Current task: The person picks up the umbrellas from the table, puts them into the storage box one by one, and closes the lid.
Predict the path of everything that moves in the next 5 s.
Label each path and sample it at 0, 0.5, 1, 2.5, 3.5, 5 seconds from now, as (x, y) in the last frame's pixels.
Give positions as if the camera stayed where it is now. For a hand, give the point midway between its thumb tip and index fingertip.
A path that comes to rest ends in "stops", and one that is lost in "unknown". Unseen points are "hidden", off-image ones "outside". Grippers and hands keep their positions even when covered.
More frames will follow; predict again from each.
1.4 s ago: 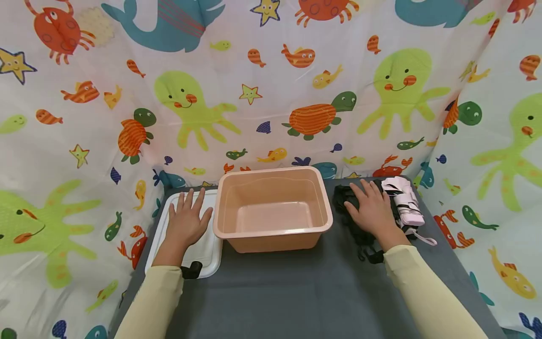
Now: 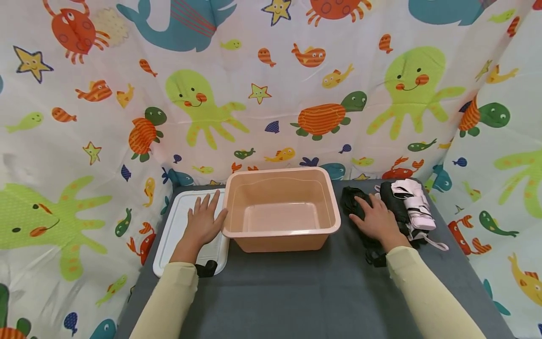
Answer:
dark green folded umbrella: (360, 218) (360, 218) (360, 218) (361, 212) (360, 199) (331, 181)
right hand: (354, 206) (355, 214) (355, 217) (356, 214) (354, 199) (327, 184)

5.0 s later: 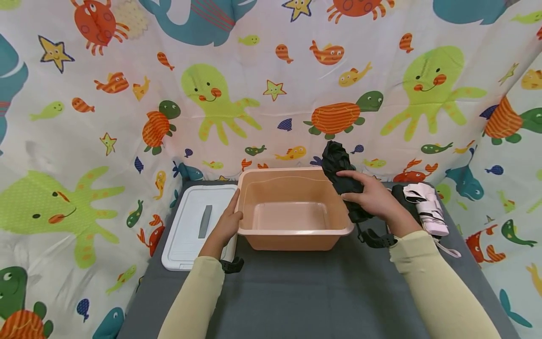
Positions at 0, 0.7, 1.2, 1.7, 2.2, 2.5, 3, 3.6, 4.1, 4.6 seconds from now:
dark green folded umbrella: (346, 182) (318, 187) (304, 191) (294, 196) (286, 199) (280, 202) (276, 205) (272, 209) (266, 211) (266, 212)
right hand: (340, 185) (313, 191) (301, 197) (292, 200) (287, 204) (284, 206) (276, 208) (272, 212) (263, 207) (267, 202)

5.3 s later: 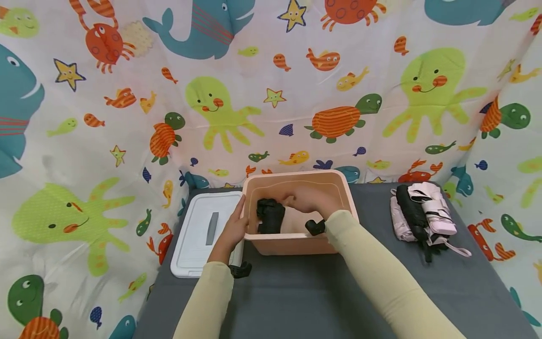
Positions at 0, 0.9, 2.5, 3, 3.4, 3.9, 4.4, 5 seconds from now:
pink folded umbrella with black trim: (435, 208) (435, 208) (435, 208) (435, 208) (431, 202) (435, 205) (441, 204) (429, 188)

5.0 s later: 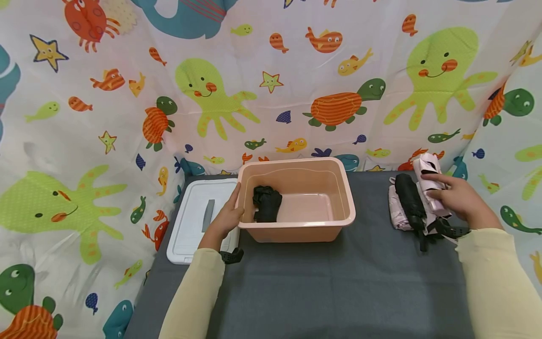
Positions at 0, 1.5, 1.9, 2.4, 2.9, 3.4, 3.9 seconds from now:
pink folded umbrella with black trim: (431, 183) (376, 170) (356, 170) (337, 173) (320, 178) (309, 185) (302, 189)
right hand: (424, 183) (372, 173) (355, 174) (336, 177) (319, 182) (307, 189) (301, 193)

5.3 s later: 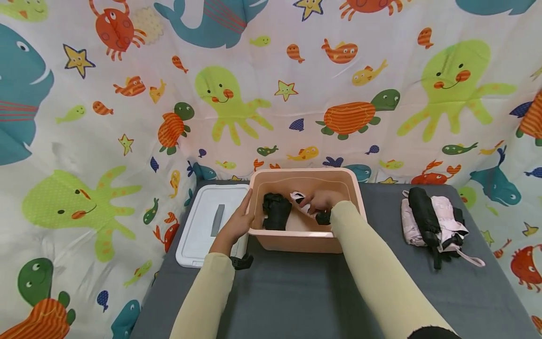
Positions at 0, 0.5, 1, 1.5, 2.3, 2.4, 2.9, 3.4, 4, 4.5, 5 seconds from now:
pink folded umbrella with black trim: (307, 205) (299, 206) (294, 212) stops
right hand: (306, 210) (300, 211) (296, 201) (311, 197) (319, 192) (319, 193) (328, 191) (342, 191) (365, 193) (381, 196) (397, 199)

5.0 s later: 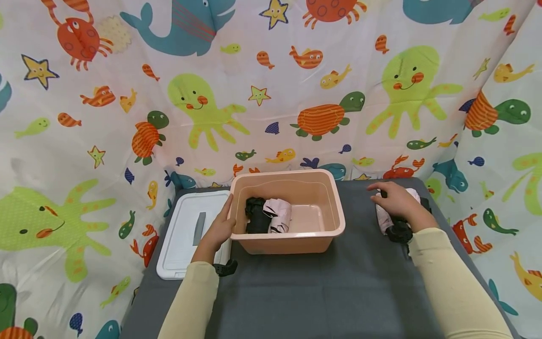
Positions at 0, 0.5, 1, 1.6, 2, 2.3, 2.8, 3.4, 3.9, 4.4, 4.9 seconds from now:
black folded umbrella: (396, 209) (396, 209) (396, 206) (395, 206) (396, 205) (397, 205) (394, 201) (384, 195) (375, 189) (363, 185) (349, 184)
right hand: (369, 194) (378, 199) (383, 203) (384, 205) (385, 206) (386, 204) (384, 199) (376, 193) (368, 189) (357, 185) (344, 183)

